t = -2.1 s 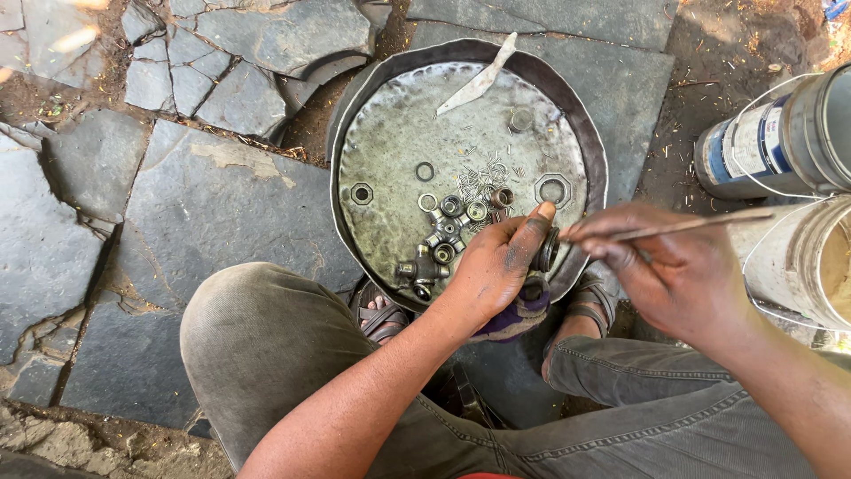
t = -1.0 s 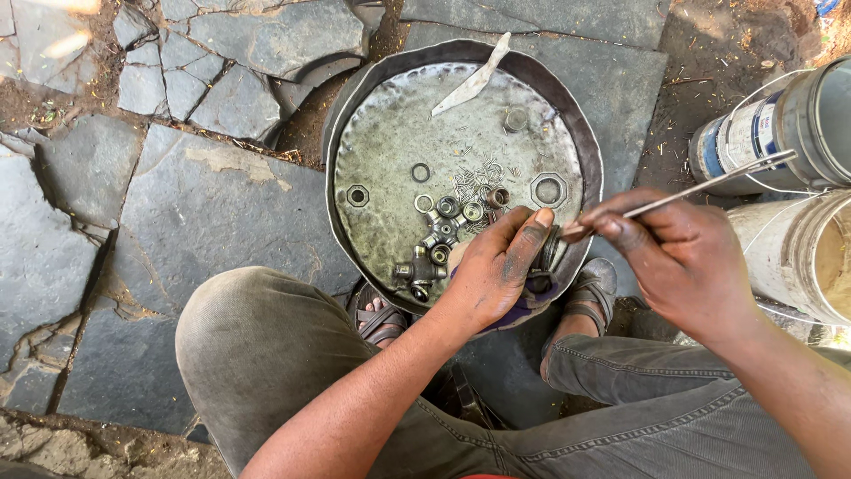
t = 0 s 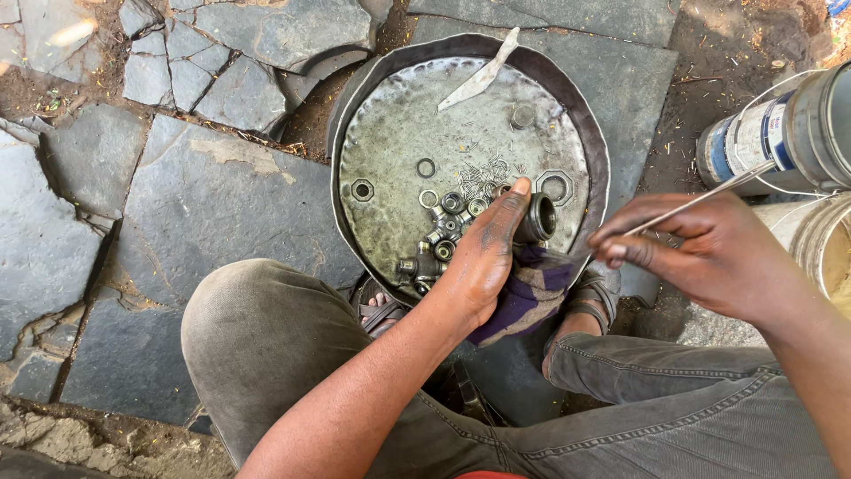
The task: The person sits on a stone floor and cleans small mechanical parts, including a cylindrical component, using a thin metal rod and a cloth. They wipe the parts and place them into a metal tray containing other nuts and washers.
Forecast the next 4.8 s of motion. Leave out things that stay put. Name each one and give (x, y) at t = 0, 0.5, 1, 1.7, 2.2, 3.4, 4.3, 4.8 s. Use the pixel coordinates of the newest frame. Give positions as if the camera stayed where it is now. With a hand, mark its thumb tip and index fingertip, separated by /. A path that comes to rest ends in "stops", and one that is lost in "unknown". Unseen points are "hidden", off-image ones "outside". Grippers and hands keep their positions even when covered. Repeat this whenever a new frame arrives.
cylindrical metal component: (536, 218) (555, 246) (557, 239) (547, 233) (548, 240) (548, 242) stops
thin metal rod: (681, 209) (584, 239) (608, 252) (699, 182) (681, 197) (672, 219) (671, 231) (683, 212)
purple and beige cloth: (525, 295) (523, 312) (528, 303) (521, 304) (523, 307) (523, 313) stops
left hand: (519, 191)/(521, 194) (551, 207)/(571, 220) (561, 215)/(564, 237) (548, 205)/(553, 224) (552, 204)/(551, 236) (548, 208)/(558, 225) (551, 211)/(556, 234) (555, 209)/(554, 240)
right hand: (617, 249)/(599, 244) (583, 241)/(574, 214) (605, 218)/(585, 199) (634, 205)/(605, 198) (613, 211)/(591, 208) (608, 220)/(589, 215) (605, 228)/(593, 218) (612, 219)/(596, 213)

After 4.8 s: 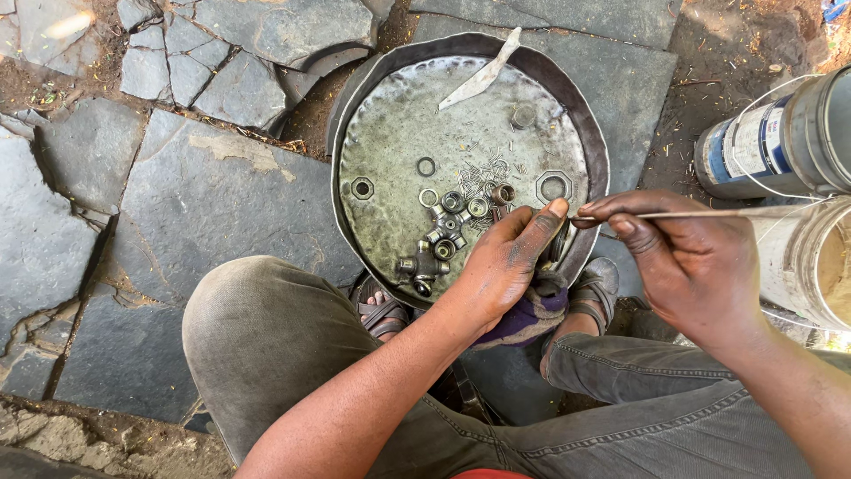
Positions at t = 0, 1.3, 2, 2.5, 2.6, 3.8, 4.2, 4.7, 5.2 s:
cylindrical metal component: (553, 247) (545, 230) (539, 221) (548, 235) (549, 236) (549, 240) (548, 240) (551, 238) (544, 242)
thin metal rod: (686, 214) (690, 219) (709, 183) (654, 225) (666, 241) (667, 242) (667, 246) (667, 212) (669, 211)
purple and beige cloth: (527, 315) (525, 302) (527, 293) stops
left hand: (557, 209)/(555, 240) (534, 196)/(543, 210) (526, 190)/(527, 197) (545, 201)/(553, 221) (547, 200)/(550, 219) (552, 203)/(546, 238) (552, 204)/(547, 235) (550, 204)/(551, 219) (539, 218)/(552, 224)
right hand: (615, 220)/(598, 214) (617, 246)/(591, 239) (639, 227)/(619, 220) (605, 234)/(590, 220) (597, 241)/(588, 225) (601, 232)/(590, 221) (597, 235)/(587, 223) (614, 219)/(595, 211) (604, 219)/(590, 211)

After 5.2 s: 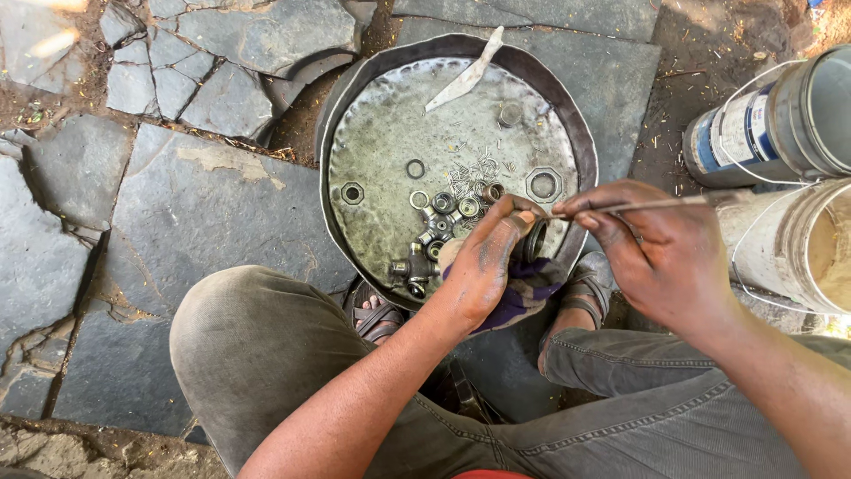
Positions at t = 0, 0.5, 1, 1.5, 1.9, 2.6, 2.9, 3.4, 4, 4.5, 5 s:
cylindrical metal component: (532, 241) (535, 240) (532, 234) (532, 228) (536, 234) (539, 238) (539, 239) (542, 238) (551, 248) (536, 242) (533, 243)
thin metal rod: (649, 205) (667, 209) (679, 186) (703, 188) (672, 207) (675, 199) (647, 214) (573, 236) (608, 251) (667, 231) (646, 230)
purple and beige cloth: (521, 293) (515, 291) (515, 288) (519, 282) (514, 274) (511, 273) (512, 273) (513, 273) (477, 256) (450, 243) (446, 251)
left hand: (526, 217)/(540, 223) (525, 236)/(546, 220) (520, 242)/(544, 206) (520, 241)/(544, 196) (529, 254)/(551, 205) (530, 261)/(553, 207) (528, 265)/(554, 206) (535, 265)/(550, 194) (565, 282)/(559, 219) (551, 271)/(548, 223) (539, 271)/(542, 222)
right hand: (586, 216)/(572, 209) (596, 224)/(578, 217) (605, 212)/(589, 202) (627, 211)/(609, 204) (605, 226)/(589, 216) (600, 218)/(588, 212) (583, 245)/(574, 232) (576, 247)/(562, 215) (602, 230)/(570, 212) (609, 241)/(589, 222) (592, 246)/(578, 232)

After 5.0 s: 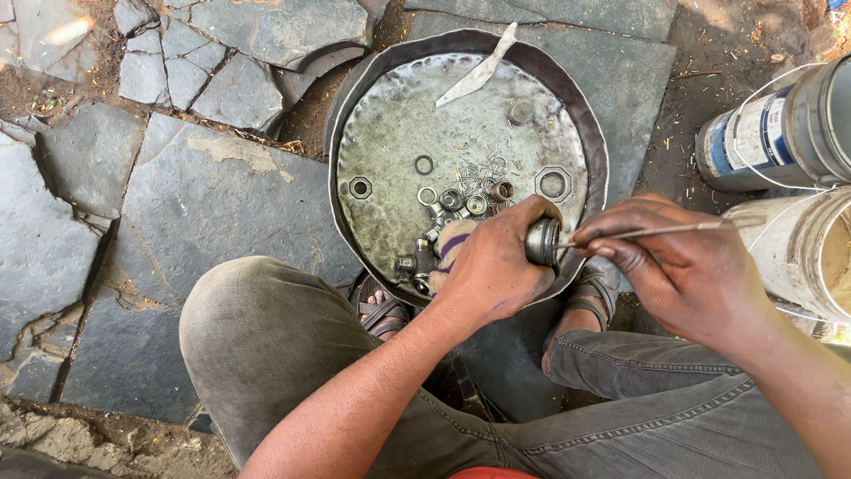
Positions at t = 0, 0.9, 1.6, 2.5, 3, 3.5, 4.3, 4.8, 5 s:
cylindrical metal component: (541, 242) (540, 243) (537, 247) (526, 224) (520, 208) (533, 230) (544, 256) (539, 259) (538, 262)
thin metal rod: (658, 232) (667, 226) (665, 206) (658, 197) (645, 250) (711, 242) (573, 254) (656, 216) (647, 202)
purple and beige cloth: (453, 249) (455, 238) hidden (528, 296) (529, 280) (522, 291) (437, 253) (429, 267) (432, 262)
left hand: (546, 271)/(551, 222) (542, 253)/(557, 215) (561, 277)/(552, 227) (560, 251)/(546, 207) (521, 191)/(533, 199) (576, 258)/(537, 220) (575, 302)/(539, 246) (571, 298)/(560, 242) (556, 296)/(555, 242)
right hand: (602, 247)/(588, 233) (603, 231)/(588, 222) (609, 223)/(594, 214) (601, 222)/(586, 210) (591, 267)/(571, 249) (660, 249)/(623, 218) (588, 249)/(571, 225) (603, 235)/(585, 228) (589, 231)/(584, 222)

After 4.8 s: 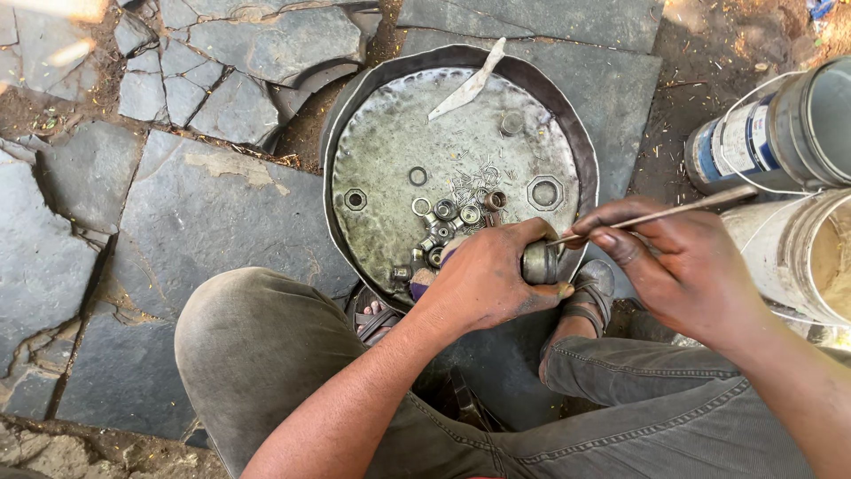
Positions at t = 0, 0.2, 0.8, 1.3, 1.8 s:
thin metal rod: (652, 217) (642, 204) (634, 237) (628, 281) (641, 295)
left hand: (571, 299)/(559, 244) (556, 297)/(554, 245) (559, 291)/(540, 238) (571, 290)/(543, 248) (569, 291)/(539, 256)
right hand: (600, 237)/(583, 231) (587, 233)/(581, 224) (578, 245)/(567, 231) (580, 264)/(567, 245) (593, 274)/(575, 255)

